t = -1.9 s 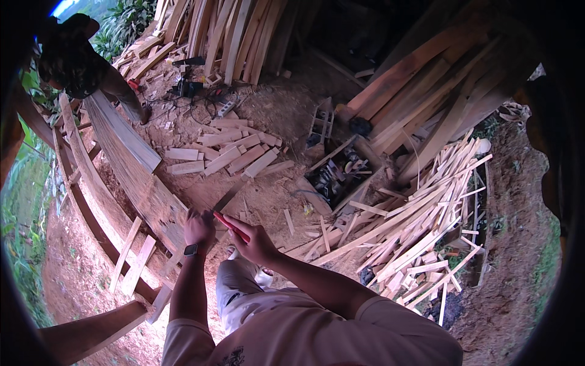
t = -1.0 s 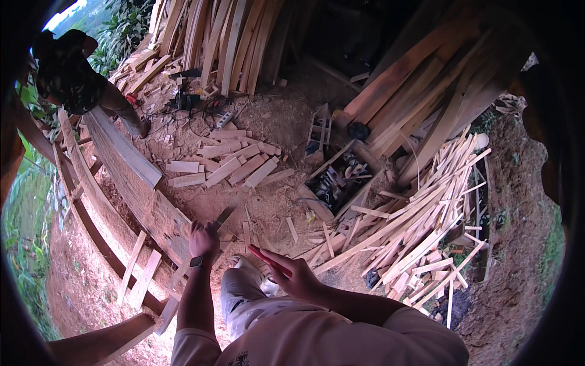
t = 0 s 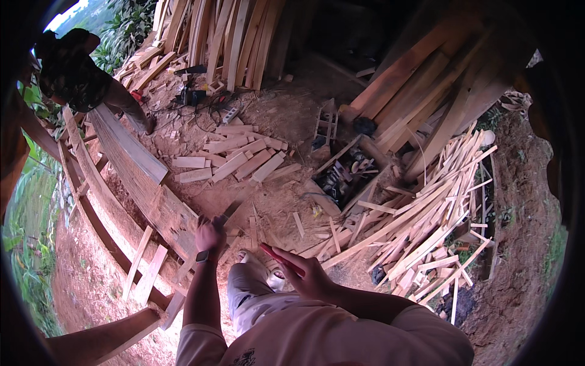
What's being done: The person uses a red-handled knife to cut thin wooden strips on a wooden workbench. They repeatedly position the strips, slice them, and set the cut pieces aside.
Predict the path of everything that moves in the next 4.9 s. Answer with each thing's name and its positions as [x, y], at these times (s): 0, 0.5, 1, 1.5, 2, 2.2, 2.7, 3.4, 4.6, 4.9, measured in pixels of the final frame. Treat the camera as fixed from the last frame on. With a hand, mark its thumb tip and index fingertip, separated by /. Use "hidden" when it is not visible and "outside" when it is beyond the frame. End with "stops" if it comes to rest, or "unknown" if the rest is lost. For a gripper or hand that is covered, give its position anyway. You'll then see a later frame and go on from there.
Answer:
red-handled saw knife: [267, 248] [253, 242] [273, 252] [239, 235] [274, 253] [266, 248] [241, 233] [283, 257] [279, 257] [275, 256]
right hand: [280, 267]/[275, 248] [267, 261]/[261, 241] [289, 270]/[281, 249] [252, 252]/[247, 233] [291, 274]/[283, 253] [281, 266]/[274, 246] [253, 249]/[248, 230] [302, 276]/[294, 257] [298, 278]/[290, 256] [294, 278]/[287, 255]

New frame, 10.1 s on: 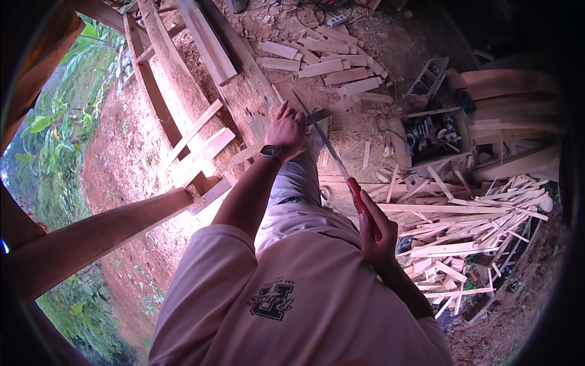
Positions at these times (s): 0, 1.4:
red-handled saw knife: [350, 181] [323, 129]
right hand: [363, 212]/[363, 189] [338, 161]/[338, 140]

